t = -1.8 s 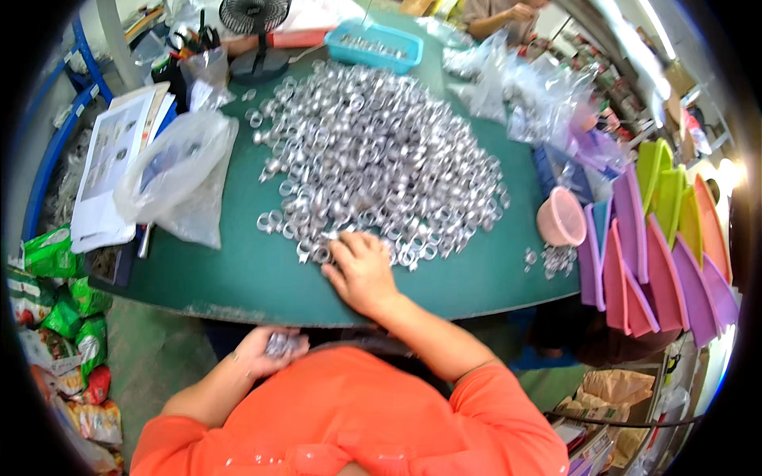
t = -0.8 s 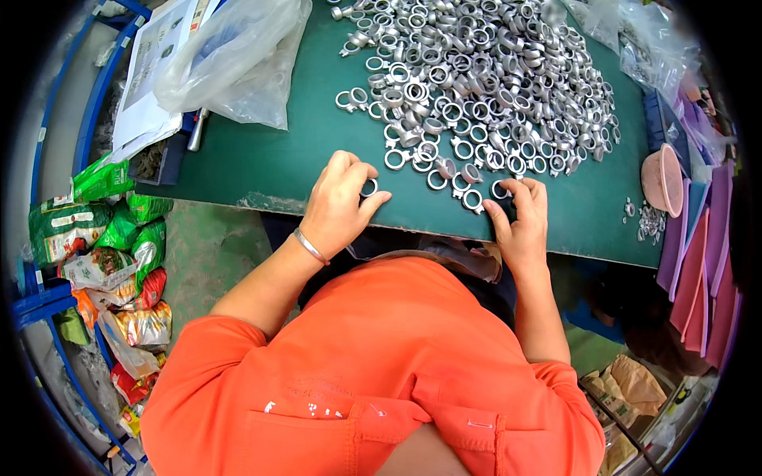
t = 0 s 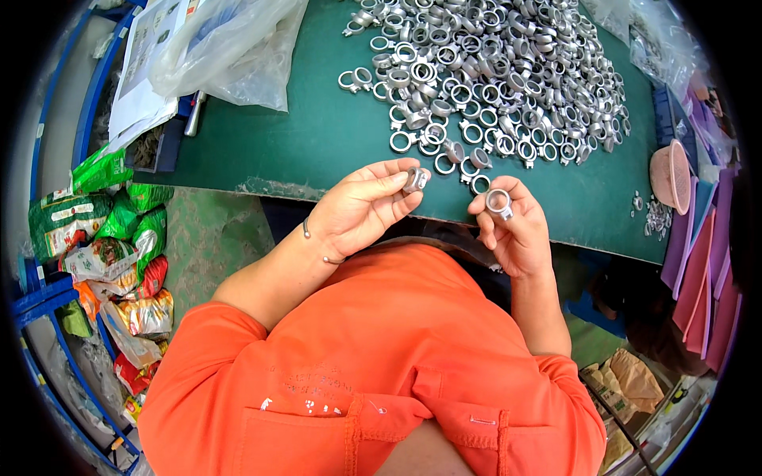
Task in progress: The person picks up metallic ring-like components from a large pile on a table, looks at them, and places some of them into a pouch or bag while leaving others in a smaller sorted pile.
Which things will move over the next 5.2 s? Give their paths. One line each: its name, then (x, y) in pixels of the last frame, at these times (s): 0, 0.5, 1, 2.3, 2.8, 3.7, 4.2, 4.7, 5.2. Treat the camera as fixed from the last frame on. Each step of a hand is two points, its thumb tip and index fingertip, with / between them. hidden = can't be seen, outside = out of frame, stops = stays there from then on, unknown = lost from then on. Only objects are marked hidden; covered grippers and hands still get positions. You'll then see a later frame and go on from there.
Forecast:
silver metal ring: (416, 180) (402, 164) (424, 189) hidden hidden hidden hidden hidden hidden
handful of silver metal rings: hidden hidden hidden (413, 207) (387, 178) (396, 173) (407, 189) (392, 222) hidden
handful of silver metal rings: hidden hidden (502, 182) (509, 206) (495, 194) (491, 186) (488, 181) hidden hidden
left hand: (397, 175)/(415, 163) (435, 172)/(438, 160) (451, 156)/(456, 163) (442, 174)/(454, 171) (397, 148)/(410, 149) (404, 130)/(427, 129) (414, 153)/(436, 157) (393, 187)/(414, 194) (372, 194)/(385, 202)
right hand: (502, 195)/(496, 182) (474, 173)/(484, 167) (511, 188)/(503, 176) (527, 207)/(504, 191) (477, 183)/(474, 176) (469, 152)/(474, 142) (469, 189)/(469, 179) (433, 156)/(441, 147) (447, 190)/(451, 172)

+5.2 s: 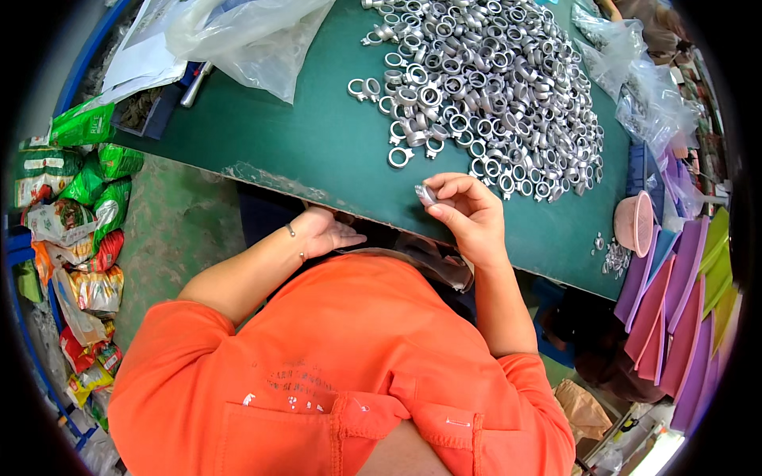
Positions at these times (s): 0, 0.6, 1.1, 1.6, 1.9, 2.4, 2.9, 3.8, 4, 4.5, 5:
handful of silver metal rings: hidden hidden (413, 197) (423, 190) (428, 186) (404, 168) (397, 173) (384, 181) (424, 195) (400, 179) (449, 161)
handful of silver metal rings: (425, 195) (452, 202) (473, 208) (470, 205) (469, 203) (517, 213) (472, 209) (471, 212) (492, 214) (481, 210) (499, 221)
left hand: (350, 202)/(360, 211) (403, 180)/(401, 167) (396, 187)/(409, 187) (408, 162)/(421, 144) (421, 177)/(434, 179) (429, 176)/(432, 175) (422, 164)/(443, 150) (403, 194)/(410, 184) (410, 189)/(416, 200) (429, 192)/(421, 186) (459, 170)/(466, 145)
right hand: (431, 208)/(437, 192) (428, 164)/(440, 157) (473, 204)/(469, 184) (426, 183)/(440, 162) (479, 174)/(456, 175) (509, 196)/(506, 192) (463, 193)/(468, 188) (457, 205)/(460, 200) (488, 210)/(476, 201) (459, 200)/(477, 190) (515, 201)/(494, 198)

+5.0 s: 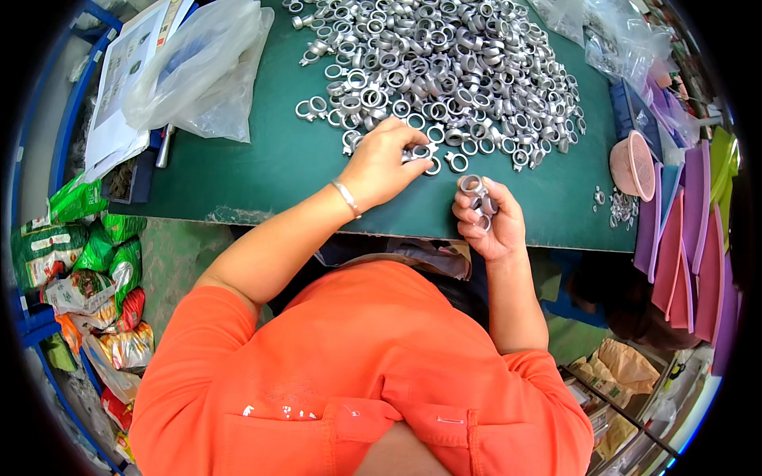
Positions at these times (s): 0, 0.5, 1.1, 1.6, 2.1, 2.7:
handful of silver metal rings: (413, 155) (382, 197) (369, 201) (396, 211) (396, 206) (321, 262)
handful of silver metal rings: (479, 202) (469, 172) (469, 192) (457, 196) (429, 184) hidden
left hand: (425, 161)/(427, 134) (398, 166)/(418, 156) (382, 172)/(407, 167) (395, 179)/(430, 183) (376, 163)/(418, 166) (316, 227)/(336, 233)
right hand: (491, 178)/(467, 181) (455, 174)/(465, 158) (479, 190)/(466, 171) (473, 176)/(453, 156) (445, 167)/(415, 153) (430, 184)/(439, 163)

